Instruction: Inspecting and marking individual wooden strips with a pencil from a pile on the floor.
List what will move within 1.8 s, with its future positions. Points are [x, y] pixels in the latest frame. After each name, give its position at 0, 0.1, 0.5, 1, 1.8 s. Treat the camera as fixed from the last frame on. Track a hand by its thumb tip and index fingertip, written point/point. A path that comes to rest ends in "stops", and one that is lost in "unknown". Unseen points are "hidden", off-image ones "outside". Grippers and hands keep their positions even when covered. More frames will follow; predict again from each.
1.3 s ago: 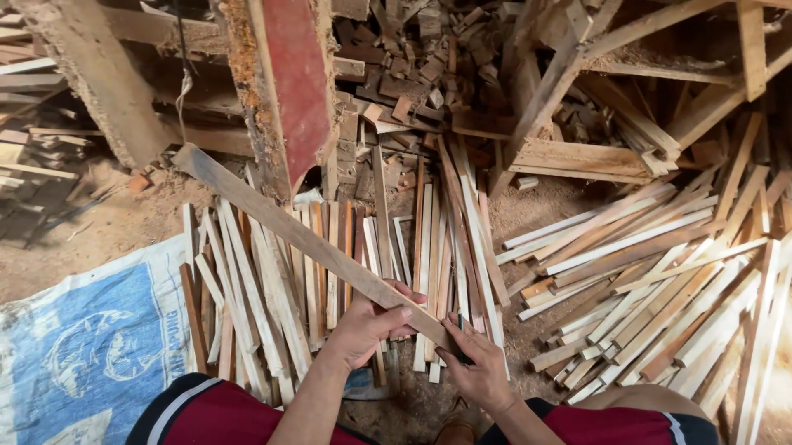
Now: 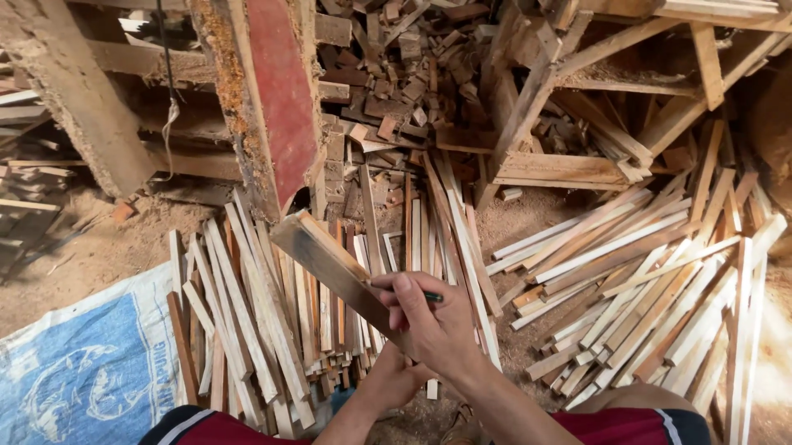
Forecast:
flat wooden strip: [346, 282] [356, 288] [352, 285] [323, 284] [326, 285]
dark green pencil: [427, 295] [435, 284] [428, 284] [420, 312] [420, 303]
left hand: [441, 365]/[439, 329] [436, 372]/[447, 350] [436, 375]/[447, 343] [431, 360]/[425, 354] [436, 369]/[440, 368]
right hand: [396, 288]/[375, 286] [402, 275]/[374, 264] [394, 278]/[374, 270] [389, 307]/[373, 306] [385, 287]/[368, 288]

